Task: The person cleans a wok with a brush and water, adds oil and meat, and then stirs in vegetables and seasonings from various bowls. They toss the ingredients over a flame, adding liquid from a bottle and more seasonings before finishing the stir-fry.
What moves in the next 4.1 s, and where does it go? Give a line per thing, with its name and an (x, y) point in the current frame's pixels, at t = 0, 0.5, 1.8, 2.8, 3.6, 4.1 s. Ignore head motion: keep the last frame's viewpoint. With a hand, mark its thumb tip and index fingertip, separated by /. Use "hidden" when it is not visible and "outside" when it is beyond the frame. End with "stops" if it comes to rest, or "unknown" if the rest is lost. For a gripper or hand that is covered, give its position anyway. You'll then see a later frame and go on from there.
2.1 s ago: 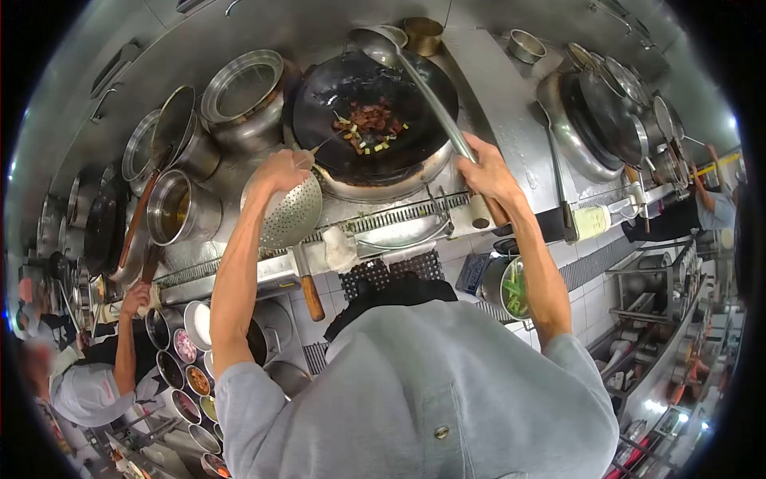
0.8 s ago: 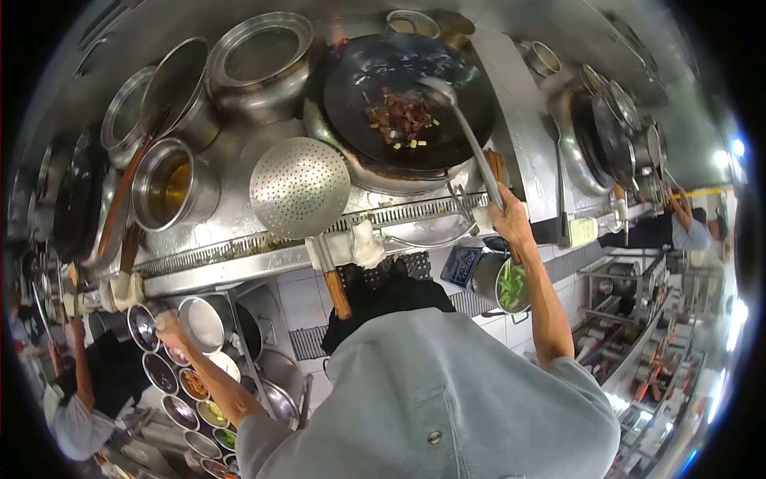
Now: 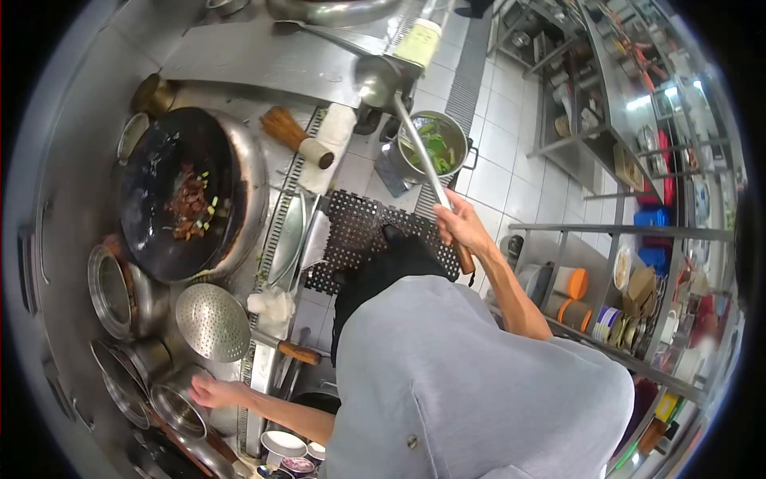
long steel ladle: (416, 146) (461, 173) (277, 152) (183, 157) (178, 164) (158, 250)
left hand: (182, 374)/(177, 385) (234, 256)/(203, 274) (210, 195)/(218, 217) (201, 189)/(208, 207) (246, 278)/(234, 284) (337, 459)/(340, 455)
right hand: (430, 207)/(427, 185) (466, 202)/(467, 199) (350, 177)/(329, 180) (220, 154)/(205, 148) (225, 129)/(199, 134) (223, 240)/(202, 232)

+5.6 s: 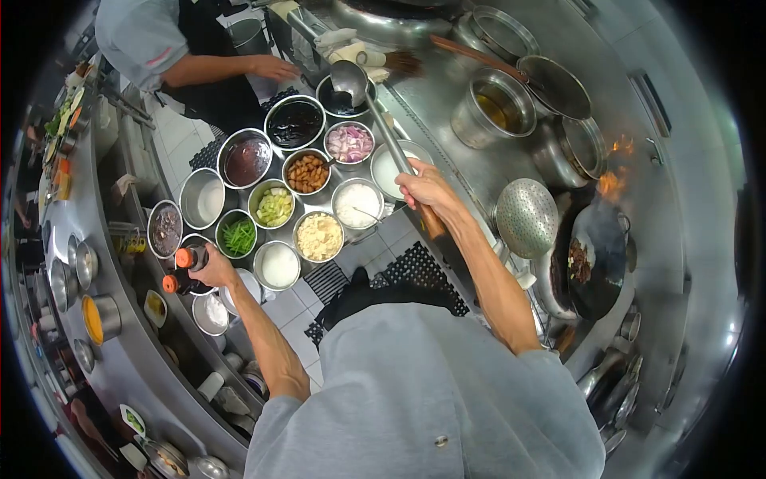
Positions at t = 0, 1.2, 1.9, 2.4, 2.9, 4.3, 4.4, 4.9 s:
long steel ladle: (385, 134) (608, 314) (609, 345) (610, 313) (445, 229) (335, 170) (332, 176) (429, 185)
labeled dark sauce bottle with orange cap: (197, 259) (485, 220) (555, 271) (550, 264) (246, 284) (195, 258) stops
dark sauce bottle with orange cap: (183, 283) (183, 283) (183, 283) (183, 283) (183, 283) (183, 282) (182, 282) (167, 305)
left hand: (196, 225)/(176, 255) (578, 267)/(574, 217) (602, 309)/(593, 300) (598, 289)/(591, 262) (284, 299)/(236, 302) (184, 259)/(154, 256) (186, 260)/(155, 258) (170, 289)/(136, 290)
right hand: (395, 179)/(392, 163) (594, 336)/(595, 326) (590, 370)/(593, 359) (588, 348)/(590, 331) (468, 294)/(455, 273) (353, 232)/(339, 214) (346, 232)/(336, 213) (441, 273)/(425, 247)

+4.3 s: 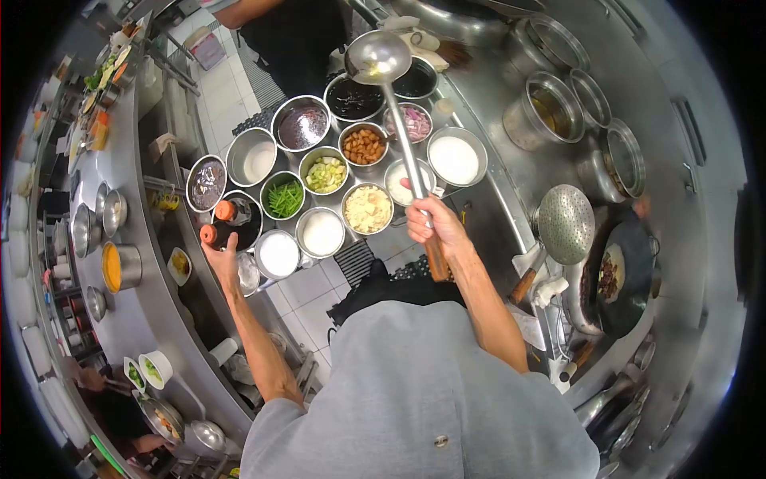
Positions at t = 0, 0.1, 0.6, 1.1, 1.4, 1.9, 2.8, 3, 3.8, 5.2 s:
long steel ladle: (403, 138) (399, 144) (493, 165) (627, 331) (623, 335) (625, 320) (620, 364) (617, 366) (634, 331) (630, 344)
dark sauce bottle with orange cap: (218, 236) (219, 237) (215, 257) (439, 298) (562, 295) (602, 283) (604, 289) (600, 290) (286, 317) hidden
left hand: (234, 201)/(198, 197) (235, 204)/(199, 199) (219, 220)/(179, 217) (551, 325)/(530, 290) (628, 327)/(624, 279) (635, 312)/(638, 275) (623, 317)/(622, 298) (621, 319)/(621, 299) (338, 345)/(290, 358) (616, 349)/(625, 336)
right hand: (415, 199)/(401, 182) (406, 200)/(397, 181) (494, 252)/(481, 225) (609, 348)/(609, 343) (608, 351)/(607, 346) (613, 355)/(622, 343) (597, 398)/(604, 390) (596, 402)/(604, 392) (618, 336)/(623, 330) (611, 364)/(616, 359)

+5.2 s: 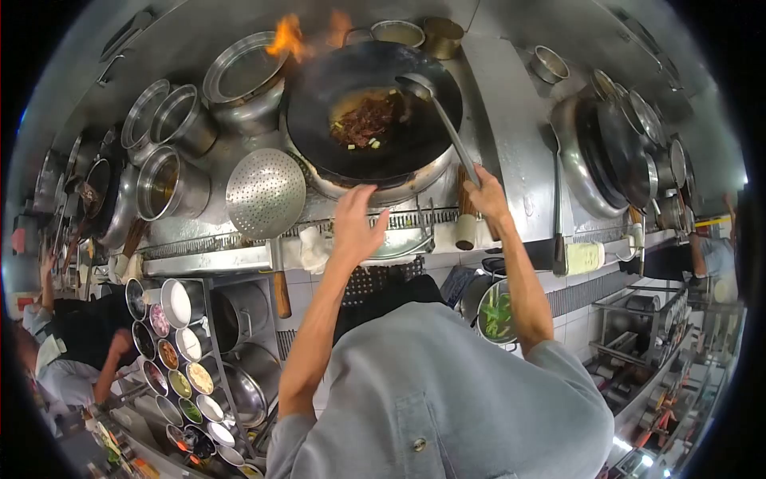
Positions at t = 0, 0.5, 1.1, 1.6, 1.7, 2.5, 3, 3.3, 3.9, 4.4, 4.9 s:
long steel ladle: (450, 129) (437, 116) (393, 120) (449, 120) (448, 121) (221, 271) (254, 446) (271, 469) (248, 454) (246, 444) (240, 434)
black wok: (373, 114) (374, 113) (377, 114) (376, 112) (375, 114) (351, 103) stops
left hand: (387, 206)/(373, 182) (419, 161)/(405, 173) (407, 164)/(397, 171) (417, 161)/(403, 171) (417, 161)/(404, 171) (239, 280)/(238, 267) (272, 456)/(270, 448) (290, 475)/(288, 471) (266, 460)/(267, 457) (262, 450)/(263, 447) (255, 438)/(254, 435)
right hand: (463, 180)/(467, 161) (454, 163)/(459, 145) (433, 153)/(429, 132) (482, 175)/(484, 155) (483, 178)/(484, 158) (403, 297)/(413, 293) (257, 346)/(248, 331) (181, 378)/(176, 361) (162, 364)/(164, 360) (160, 342)/(167, 343) (153, 346)/(160, 348)

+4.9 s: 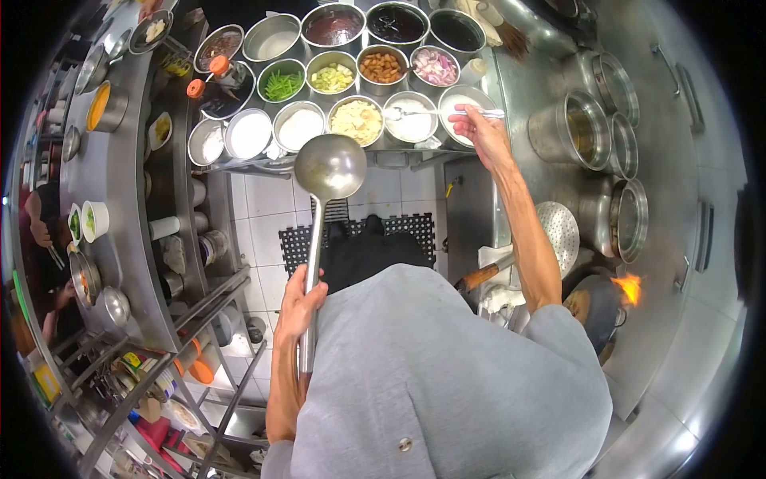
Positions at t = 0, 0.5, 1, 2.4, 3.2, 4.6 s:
long steel ladle: (316, 242) (297, 252) (280, 256) (283, 261) (254, 277) (273, 191)
small metal spoon: (431, 113) (397, 102) (395, 103) (402, 103) (282, 121) (407, 124)
left hand: (330, 282)/(326, 270) (314, 288)/(310, 276) (298, 294)/(292, 282) (301, 298)/(297, 287) (274, 305)/(269, 292) (275, 229)/(282, 213)
right hand: (463, 102)/(449, 104) (387, 97)/(384, 98) (392, 91)/(388, 96) (414, 85)/(404, 92) (281, 124)/(281, 120) (404, 122)/(407, 116)

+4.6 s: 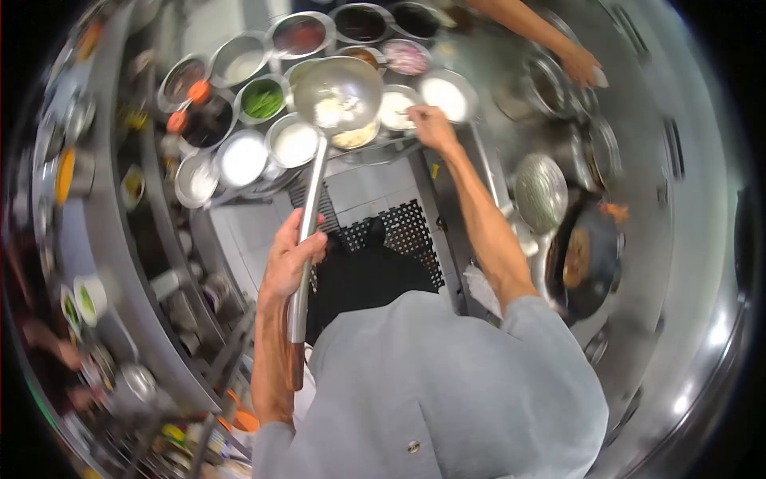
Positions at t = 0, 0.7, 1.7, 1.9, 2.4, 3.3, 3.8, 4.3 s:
long steel ladle: (312, 198) (603, 301) (593, 299) (598, 296) (584, 321) (589, 323) (589, 341) (591, 352)
black wok: (589, 257) (589, 257) (589, 257) (589, 257) (586, 266) (588, 270) (581, 277) (584, 277)
small metal spoon: (405, 113) (547, 202) hidden hidden hidden hidden hidden hidden
white cloth: (524, 239) (524, 239) (510, 274) (531, 286) (553, 287) (556, 288) (543, 294) (552, 288)
left hand: (327, 235)/(325, 219) (585, 287)/(582, 257) (574, 295)/(565, 294) (587, 293)/(577, 302) (597, 300)/(593, 306) (597, 310)/(597, 315) (585, 314)/(586, 319) (594, 309)/(594, 315)
right hand: (407, 111)/(405, 105) (582, 327)/(584, 310) (582, 318)/(580, 310) (580, 319)/(591, 309) (573, 357)/(576, 348) (575, 350)/(580, 344) (581, 372)/(584, 362) (579, 379)/(583, 373)

